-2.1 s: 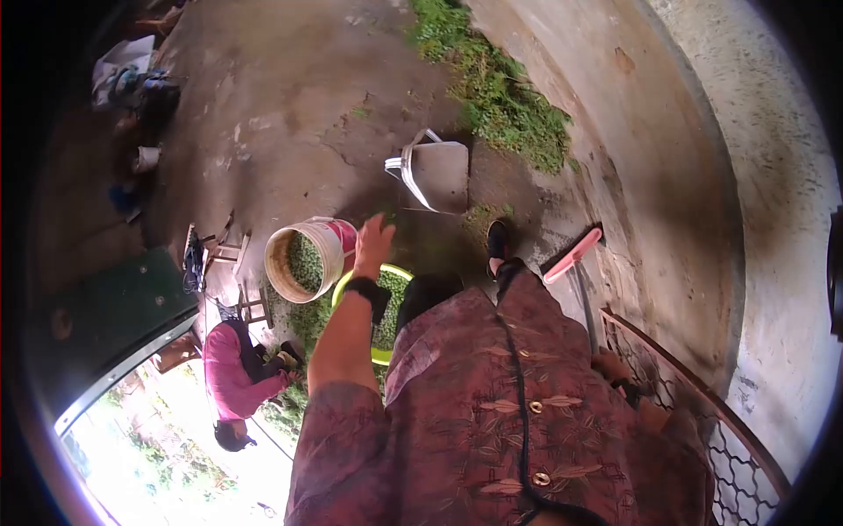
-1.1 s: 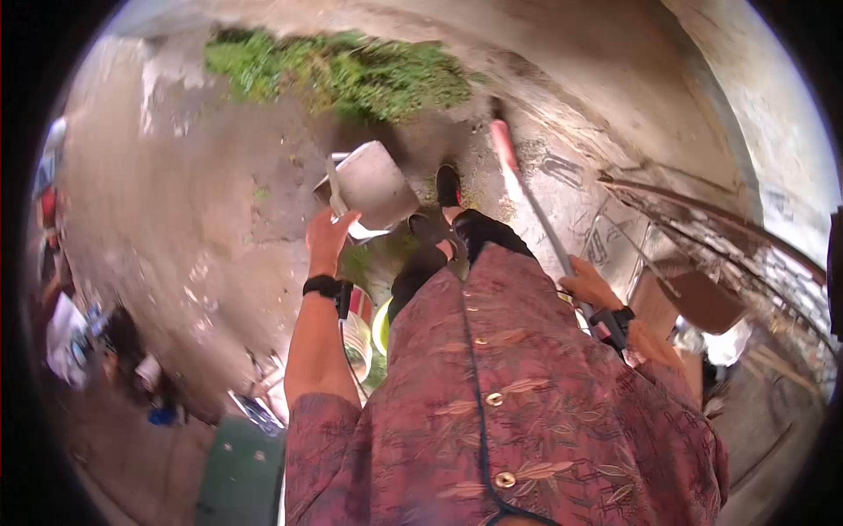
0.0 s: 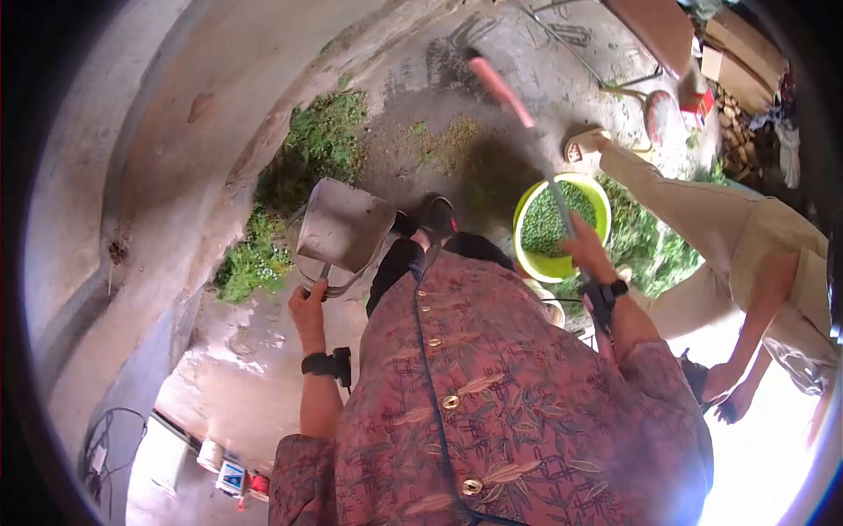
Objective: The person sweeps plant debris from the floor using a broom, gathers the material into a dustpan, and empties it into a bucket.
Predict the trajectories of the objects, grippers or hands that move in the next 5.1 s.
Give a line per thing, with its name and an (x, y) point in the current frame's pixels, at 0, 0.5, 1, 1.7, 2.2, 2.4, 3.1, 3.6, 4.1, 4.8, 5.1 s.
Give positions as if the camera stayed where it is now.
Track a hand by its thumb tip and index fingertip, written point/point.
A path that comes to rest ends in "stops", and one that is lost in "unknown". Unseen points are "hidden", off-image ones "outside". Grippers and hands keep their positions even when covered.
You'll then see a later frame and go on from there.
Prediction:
pink broom with grey handle: (548, 174) (545, 217) (594, 174) (565, 116) (499, 217) (518, 198) (466, 237) (477, 260) (422, 310) (393, 310) (377, 341)
metal dustpan with tall handle: (342, 229) (338, 244) (346, 243) (347, 266) (345, 292) (346, 294) (343, 295) (342, 281) (331, 286) (322, 294) (318, 302)
left hand: (323, 280)/(318, 298) (316, 298)/(311, 317) (319, 309)/(316, 326) (324, 340)/(326, 356) (325, 349)/(328, 365) (325, 350)/(328, 363) (339, 336)/(335, 344) (342, 305)/(334, 311) stops
right hand: (562, 239)/(566, 213) (564, 286)/(568, 261) (575, 244)/(575, 222) (554, 165)/(560, 158) (552, 319)/(551, 282) (532, 282)/(534, 250) (511, 303)/(502, 271) (494, 334)/(503, 302) (481, 406)/(485, 371) (459, 417)/(459, 382) (437, 416)/(436, 383)

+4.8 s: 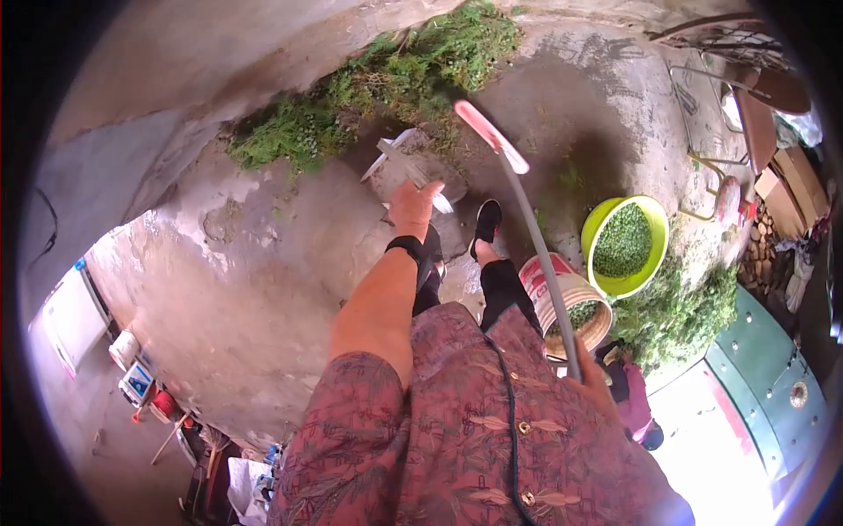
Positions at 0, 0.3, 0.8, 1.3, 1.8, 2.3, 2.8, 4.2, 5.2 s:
pink broom with grey handle: (529, 217) (500, 242) (467, 245) (381, 242) (224, 232) (229, 174) (224, 176) (221, 218) (402, 138)
metal dustpan with tall handle: (414, 168) (406, 172) (396, 183) (328, 235) (305, 277) (286, 266) (245, 261) (270, 249) (270, 249)
pile of leafy green plant debris: (382, 85) (382, 85) (382, 85) (382, 85) (382, 85) (382, 85) (255, 120) (257, 118) (364, 71)
left hand: (441, 186)/(418, 191) (438, 193)/(415, 196) (420, 215)/(404, 223) (310, 302)/(320, 307) (287, 337)/(294, 341) (244, 328)/(253, 331) (207, 315)/(218, 318) (266, 214)/(275, 213) (484, 188)/(472, 187)
right hand: (562, 382)/(574, 335) (552, 371)/(556, 326) (556, 388)/(558, 342) (534, 356)/(519, 305) (245, 247)/(252, 241) (271, 174)/(278, 157) (268, 213)/(288, 180) (246, 274)/(256, 252) (518, 286)/(507, 245)

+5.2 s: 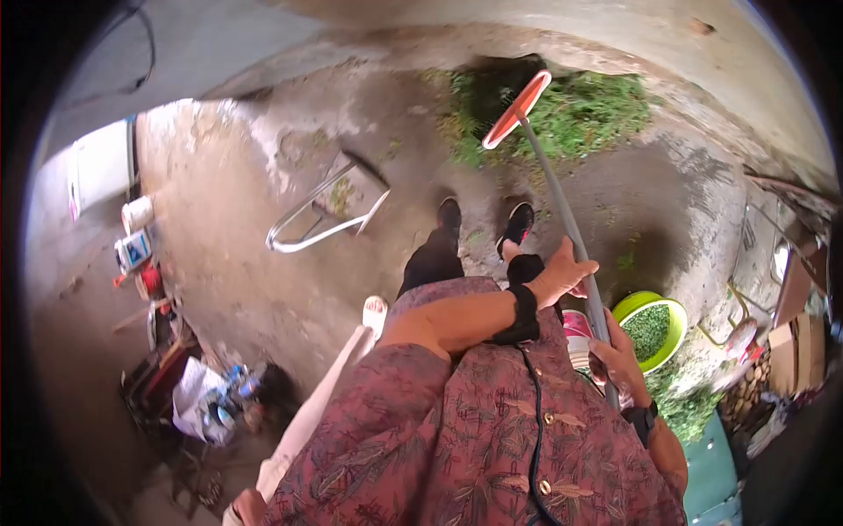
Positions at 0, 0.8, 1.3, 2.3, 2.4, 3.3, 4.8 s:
pink broom with grey handle: (557, 191) (524, 170) (484, 200) (622, 232) (653, 232) (634, 211) (659, 227)
metal dustpan with tall handle: (345, 197) (345, 197) (343, 193) (444, 140) (450, 135) (514, 135) (554, 146)
pile of leafy green plant debris: (553, 116) (498, 102) (494, 97) (577, 105) (590, 106) (613, 117) (600, 117)
left hand: (596, 263)/(583, 254) (269, 232)/(292, 237) (268, 233)/(280, 235) (470, 141)/(451, 143) (486, 137)/(467, 137) (519, 114)/(506, 122) (651, 258)/(647, 252)
right hand: (595, 347)/(594, 312) (562, 317)/(572, 283) (524, 326)/(538, 298) (611, 349)/(612, 331) (635, 333)/(637, 318) (641, 293)/(646, 275) (621, 326)/(626, 312)

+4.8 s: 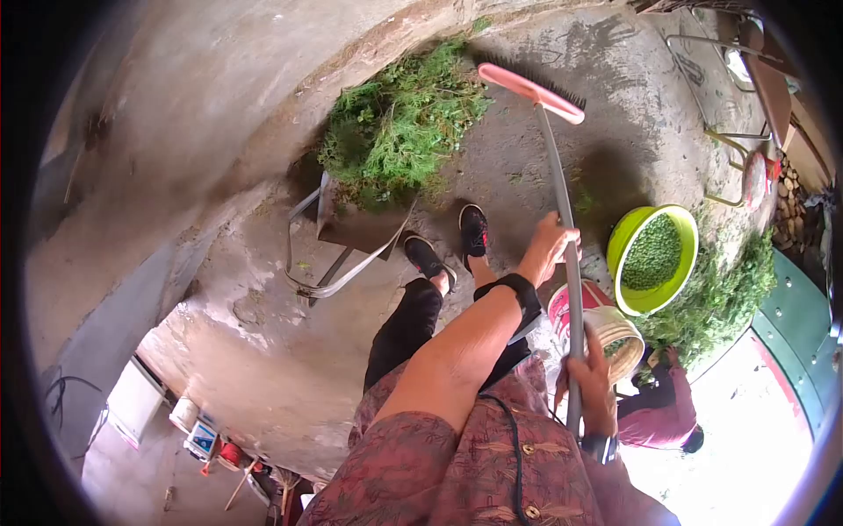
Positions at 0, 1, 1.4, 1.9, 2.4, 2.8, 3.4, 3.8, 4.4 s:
pink broom with grey handle: (561, 191) (460, 225) (522, 179) (448, 213) (418, 259) (415, 286) (568, 198) (467, 271) (582, 304)
metal dustpan with tall handle: (358, 226) (358, 226) (358, 226) (358, 226) (358, 226) (358, 226) (358, 226) (327, 271) (345, 298)
pile of leafy green plant debris: (399, 128) (380, 154) (378, 150) (359, 181) (337, 211) (341, 210) (354, 197) (342, 214) (361, 190)
left hand: (577, 233)/(571, 224) (519, 296)/(495, 279) (552, 239)/(537, 236) (491, 252)/(479, 254) (477, 311)/(469, 306) (449, 310)/(446, 312) (302, 301)/(310, 301) (321, 285)/(325, 291) (313, 340)/(309, 326)
right hand: (565, 365)/(575, 329) (568, 430)/(575, 392) (564, 407)/(579, 371) (559, 399)/(557, 358) (596, 433)/(595, 398) (601, 444)/(604, 409) (579, 362)/(587, 325) (557, 421)/(557, 385) (578, 435)/(587, 399)

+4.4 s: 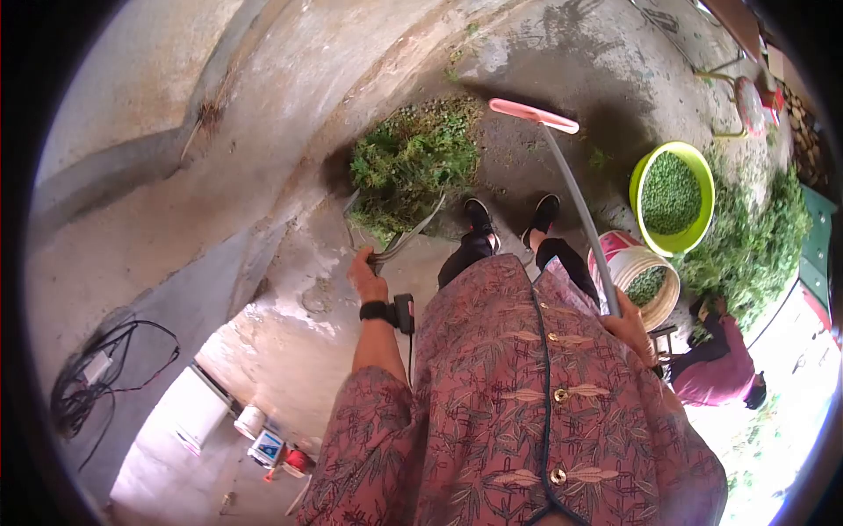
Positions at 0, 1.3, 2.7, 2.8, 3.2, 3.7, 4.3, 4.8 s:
pink broom with grey handle: (576, 195) (644, 365) (574, 381) (574, 380) (577, 382) (584, 382) (583, 382) (576, 383)
metal dustpan with tall handle: (395, 210) (438, 188) (756, 256) (773, 295) (794, 320) (791, 303) (782, 202) (487, 176)
pile of leafy green plant debris: (406, 168) (448, 153) (755, 297) (764, 345) (775, 375) (756, 344) (756, 344) hidden
left hand: (373, 267)/(369, 254) (332, 246)/(337, 236) (815, 337)/(815, 321) unknown
right hand: (605, 319)/(609, 288) (544, 438)/(565, 426) (524, 379)/(532, 375) (522, 376)/(530, 374) (521, 378)/(528, 376) (523, 383)/(531, 380) (523, 388)/(532, 382) (522, 431)/(523, 430)

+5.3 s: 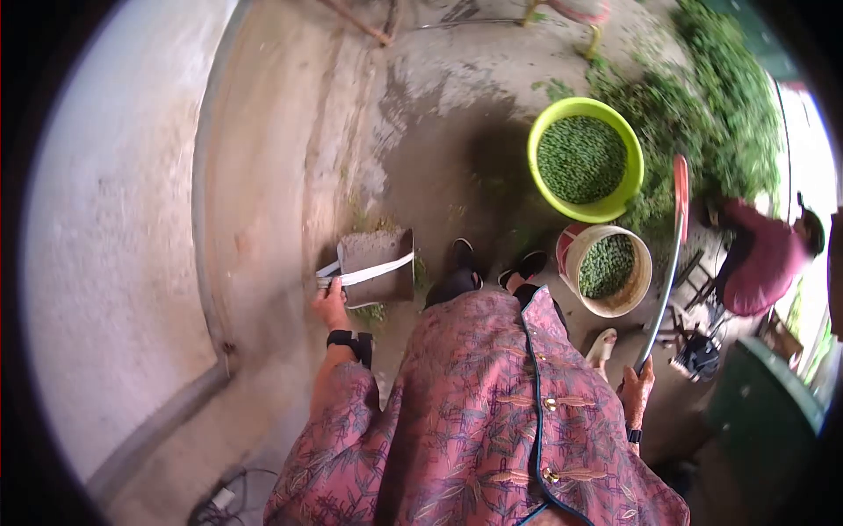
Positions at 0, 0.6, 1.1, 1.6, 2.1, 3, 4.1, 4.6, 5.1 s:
pink broom with grey handle: (672, 263) (423, 192) (404, 260) (380, 287) (381, 335) (356, 384) (362, 372) (361, 379) (349, 389)
metal dustpan with tall handle: (374, 268) (378, 342) (382, 405) (376, 419) (384, 423) (402, 451) (383, 452) (377, 448) (373, 433)
small heap of green leaf scraps: (376, 267) (376, 267) (376, 267) (376, 267) (376, 267) (323, 366) (320, 365) (319, 358) (302, 379)
left hand: (336, 278)/(339, 283) (355, 389)/(364, 395) (376, 439)/(385, 444) (378, 457)/(390, 461) (392, 457)/(402, 458) (410, 485)/(418, 484) (393, 488)/(399, 487) (383, 485)/(392, 487) (371, 461)/(381, 464)
right hand: (629, 369)/(636, 356) (474, 233)/(467, 211) (472, 294)/(457, 267) (423, 313)/(414, 293) (403, 355)/(403, 343) (375, 385)/(378, 381) (393, 371)/(393, 366) (386, 388)/(384, 383) (400, 408)/(397, 397)

